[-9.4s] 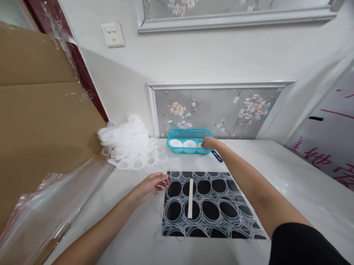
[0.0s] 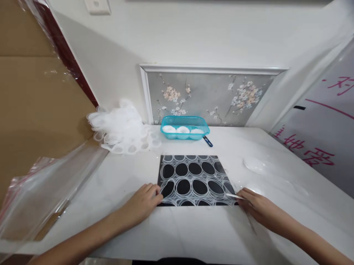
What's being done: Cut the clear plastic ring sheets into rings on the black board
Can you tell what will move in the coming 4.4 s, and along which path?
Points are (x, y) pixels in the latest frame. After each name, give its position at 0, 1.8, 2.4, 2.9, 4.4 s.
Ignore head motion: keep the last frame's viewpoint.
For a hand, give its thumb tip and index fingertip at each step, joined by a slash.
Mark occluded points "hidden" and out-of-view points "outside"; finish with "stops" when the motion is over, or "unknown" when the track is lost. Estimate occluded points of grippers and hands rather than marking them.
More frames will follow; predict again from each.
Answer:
white pen-shaped craft knife: (236, 197) (248, 192) (272, 223) (213, 187) (194, 163)
left hand: (158, 197)/(159, 199) (145, 215)/(150, 212) (171, 185)/(163, 184) (173, 198)/(169, 183) (175, 198)/(171, 181)
right hand: (240, 199)/(239, 204) (235, 189)/(232, 184) (241, 203)/(257, 213) (201, 174)/(192, 169) (179, 160)/(178, 169)

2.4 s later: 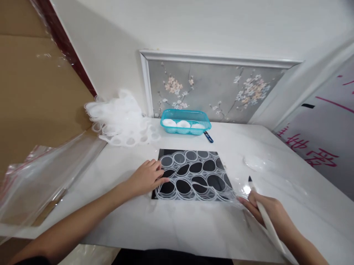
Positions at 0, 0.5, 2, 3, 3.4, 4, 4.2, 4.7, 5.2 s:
white pen-shaped craft knife: (267, 219) (211, 182) (192, 158) (181, 158) (181, 168) (194, 160) (197, 158) stops
stack of clear plastic ring sheets: (194, 180) (190, 181) (189, 175) stops
left hand: (168, 178)/(160, 177) (170, 191)/(166, 176) (171, 191)/(168, 175) (170, 192)/(168, 176) (170, 193)/(169, 176) (174, 188)/(173, 170) stops
right hand: (237, 199)/(252, 210) (199, 169)/(190, 163) (177, 154)/(176, 162) (167, 165)/(166, 166) (167, 170)/(164, 171) (179, 164)/(176, 163) (181, 160)/(179, 160) (181, 161)/(180, 161) (181, 163)/(179, 163)

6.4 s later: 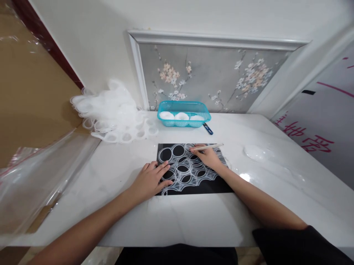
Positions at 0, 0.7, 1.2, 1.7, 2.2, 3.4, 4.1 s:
white pen-shaped craft knife: (207, 147) (238, 132) (212, 140) (212, 140) hidden (237, 173) (228, 155)
stack of clear plastic ring sheets: (190, 168) (189, 165) (187, 165) (186, 165) (184, 163) (190, 172) (187, 166)
left hand: (172, 181)/(170, 167) (170, 184)/(169, 166) (164, 183)/(161, 167) (165, 181)/(162, 165) (166, 189)/(161, 165) (142, 178)/(144, 181) (208, 190)/(206, 168)
right hand: (191, 150)/(189, 150) (224, 127)/(221, 125) (198, 143)/(195, 144) (198, 143)/(196, 145) unknown

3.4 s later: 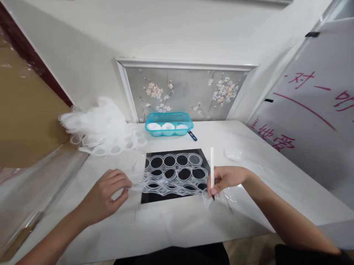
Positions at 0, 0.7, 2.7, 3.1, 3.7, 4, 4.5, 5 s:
white pen-shaped craft knife: (212, 173) (209, 159) (258, 121) (206, 151) (202, 157) (203, 157) (228, 143) (250, 133)
left hand: (128, 186)/(130, 189) (192, 193)/(191, 173) unknown
right hand: (211, 191)/(208, 195) (193, 160)/(191, 161) (256, 122)/(254, 121) (200, 151)/(200, 155) (193, 159)/(194, 162) (193, 159)/(194, 162) (209, 144)/(209, 147) (229, 128)/(230, 131)

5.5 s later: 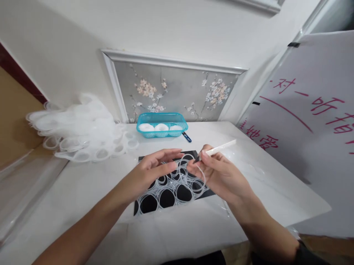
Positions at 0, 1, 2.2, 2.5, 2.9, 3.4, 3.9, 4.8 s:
white pen-shaped craft knife: (216, 150) (218, 153) (209, 150) (203, 159) (208, 167) (195, 159) (195, 158) (229, 126)
left hand: (179, 162)/(183, 150) (170, 175)/(170, 176) (189, 186)/(183, 172) (182, 173)/(177, 163) (148, 159)/(144, 155) (162, 160)/(160, 155) (181, 185)/(179, 172) (181, 196)/(179, 178)
right hand: (200, 153)/(204, 161) (211, 152)/(214, 158) (191, 153)/(192, 157) (194, 171)/(196, 173) (204, 184)/(205, 185) (181, 165)/(181, 166) (182, 164)/(181, 166) (206, 129)/(205, 131)

